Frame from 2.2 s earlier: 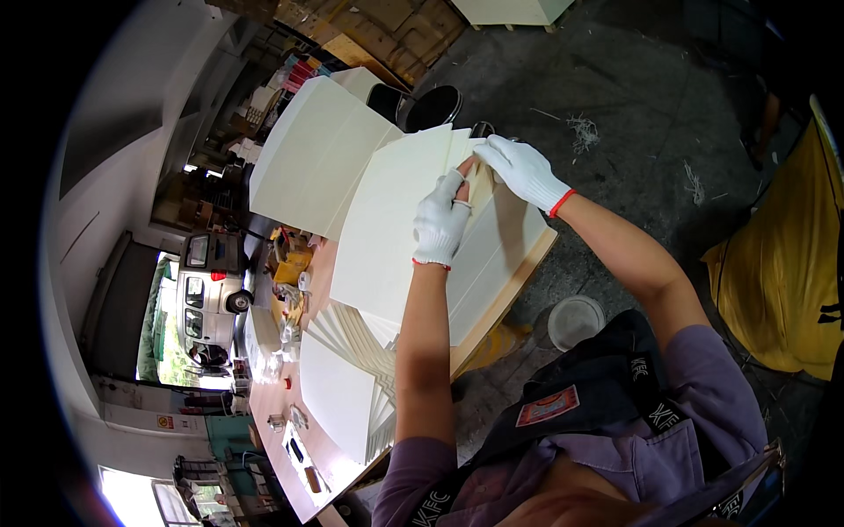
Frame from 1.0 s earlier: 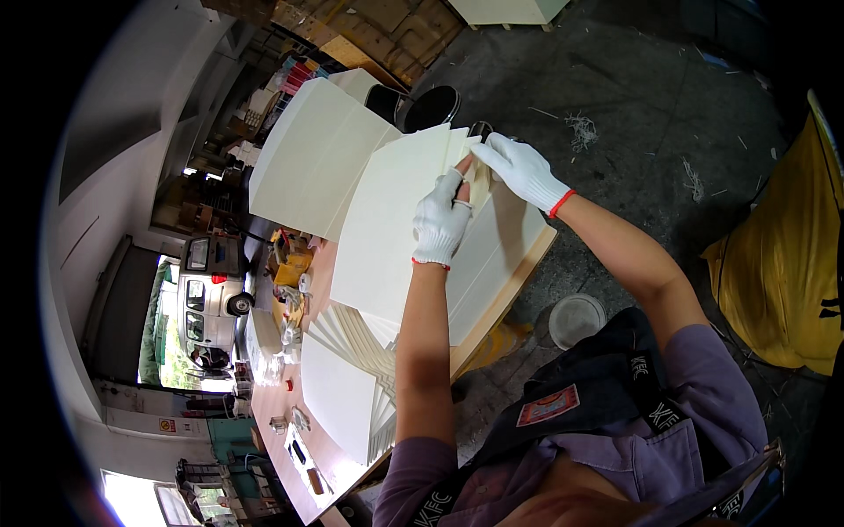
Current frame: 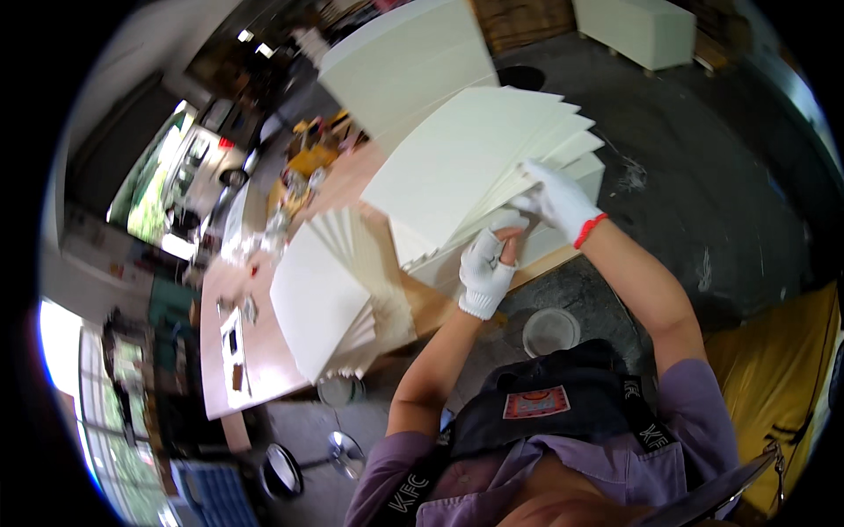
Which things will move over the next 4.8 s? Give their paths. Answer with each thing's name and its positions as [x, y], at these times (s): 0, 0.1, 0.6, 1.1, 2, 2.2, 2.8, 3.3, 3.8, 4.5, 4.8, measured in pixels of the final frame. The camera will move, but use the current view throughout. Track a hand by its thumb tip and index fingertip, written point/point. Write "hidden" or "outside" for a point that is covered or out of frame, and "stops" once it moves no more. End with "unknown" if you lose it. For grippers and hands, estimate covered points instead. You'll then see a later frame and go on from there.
bunch of white paper sheets: [468, 165] [466, 165] [510, 234] [268, 272] [309, 296] stops
left hand: [512, 240]/[509, 220] [483, 262]/[487, 250] [470, 297]/[471, 280] [296, 339]/[288, 331] [328, 373]/[330, 361] [405, 364]/[402, 343] [542, 166]/[544, 156] [551, 167]/[554, 148] [548, 160]/[553, 140] [551, 160]/[554, 141] [550, 170]/[554, 156]
right hand: [525, 162]/[516, 157] [526, 167]/[518, 160] [629, 210]/[614, 203] [336, 297]/[338, 281] [393, 321]/[389, 326] [496, 299]/[494, 309] [576, 161]/[596, 160] [575, 130]/[578, 148] [579, 134]/[580, 152] stops

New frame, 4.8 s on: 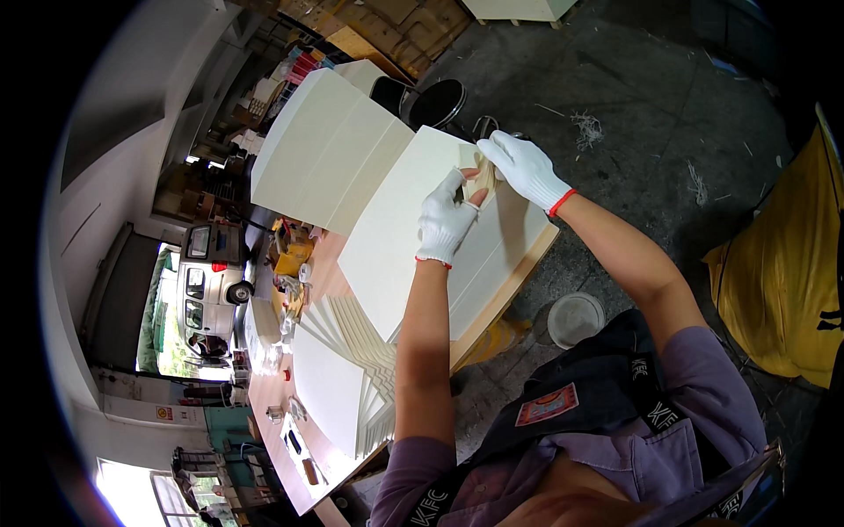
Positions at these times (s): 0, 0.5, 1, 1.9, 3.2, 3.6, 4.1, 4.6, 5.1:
right hand: [482, 142]/[498, 158] [482, 145]/[496, 155] [486, 142]/[501, 152] [483, 147]/[489, 156] [487, 145]/[497, 154] [485, 147]/[498, 156] [488, 146]/[500, 155] [501, 170]/[515, 164] [482, 147]/[487, 157]

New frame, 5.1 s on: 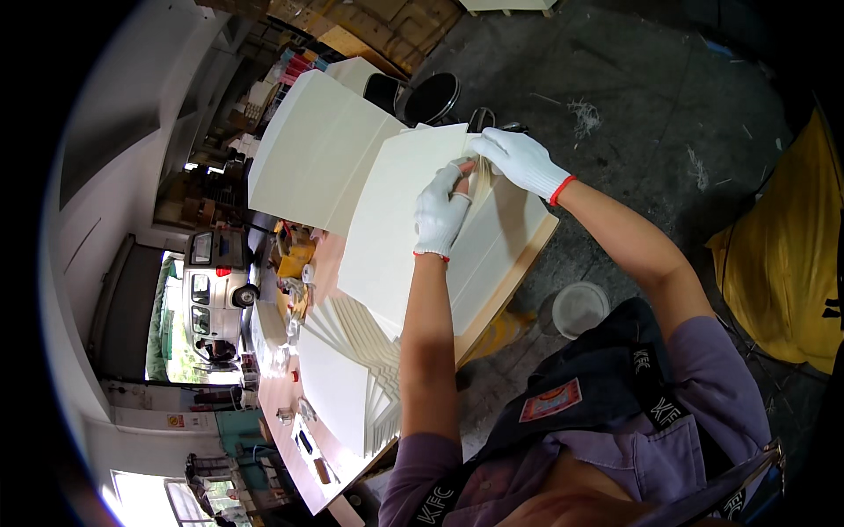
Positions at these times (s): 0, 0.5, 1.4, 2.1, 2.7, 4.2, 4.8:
right hand: [476, 141]/[482, 151] [479, 141]/[487, 147] [479, 142]/[487, 149] [493, 159]/[513, 156] [480, 144]/[493, 153] [483, 144]/[483, 148] [484, 144]/[484, 150]

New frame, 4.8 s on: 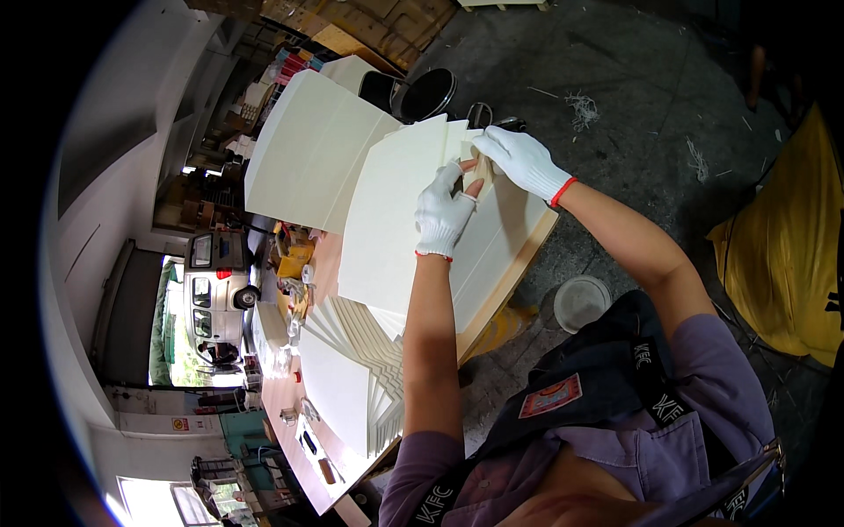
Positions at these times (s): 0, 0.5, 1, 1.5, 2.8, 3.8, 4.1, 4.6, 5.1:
bunch of white paper sheets: [400, 217] [400, 217] [401, 217] [402, 216] [340, 341] [334, 391] stops
left hand: [477, 183]/[470, 164] [469, 178]/[468, 159] [468, 176]/[467, 157] [479, 188]/[479, 162] [373, 416]/[363, 407] [381, 448]/[377, 434] [493, 396]/[496, 387] [529, 365]/[530, 358] [486, 425]/[489, 416]
right hand: [480, 139]/[480, 145] [477, 144]/[488, 150] [476, 142]/[489, 149] [482, 141]/[495, 145] [396, 301]/[394, 296] [424, 363]/[425, 365] [646, 316]/[648, 312] [651, 383]/[652, 373] [638, 370]/[649, 370]

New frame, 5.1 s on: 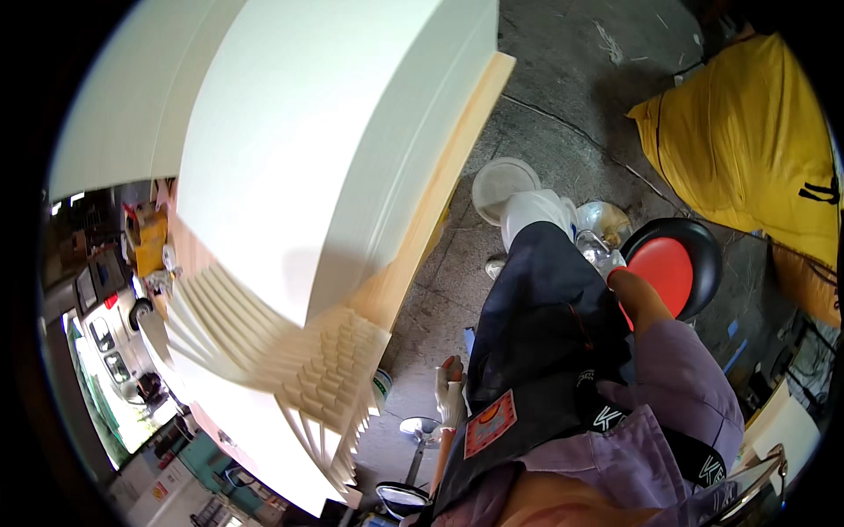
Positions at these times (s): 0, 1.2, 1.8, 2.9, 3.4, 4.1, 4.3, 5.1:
bunch of white paper sheets: [283, 145] [283, 145] [255, 91] [237, 109] stops
left hand: [455, 370]/[452, 356] [491, 276]/[478, 261] outside outside outside outside outside outside
right hand: [593, 256]/[603, 254] [562, 162]/[563, 156] outside outside outside outside stops

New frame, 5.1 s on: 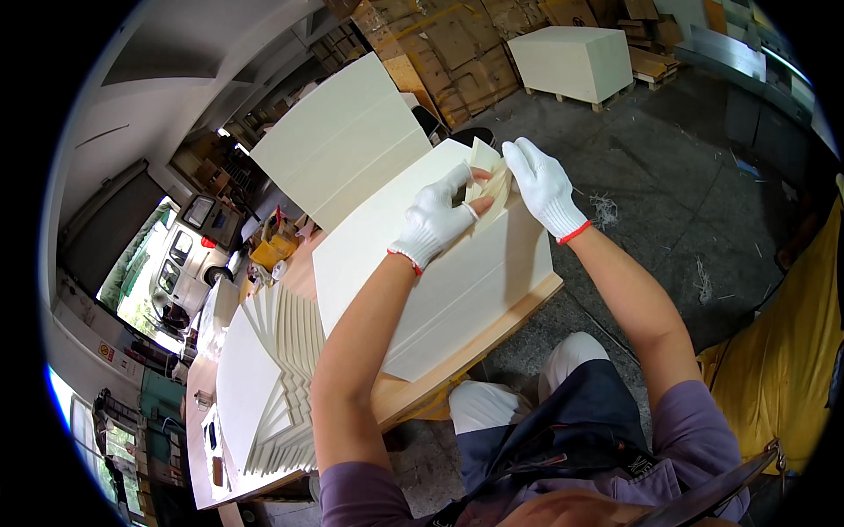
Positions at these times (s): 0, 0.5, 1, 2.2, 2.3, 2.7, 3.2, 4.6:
right hand: [507, 147]/[511, 160] [537, 153]/[548, 176] [503, 179]/[521, 171] [509, 152]/[516, 170] [508, 151]/[516, 170] [508, 152]/[517, 169] [508, 152]/[518, 170] [505, 176]/[514, 169]

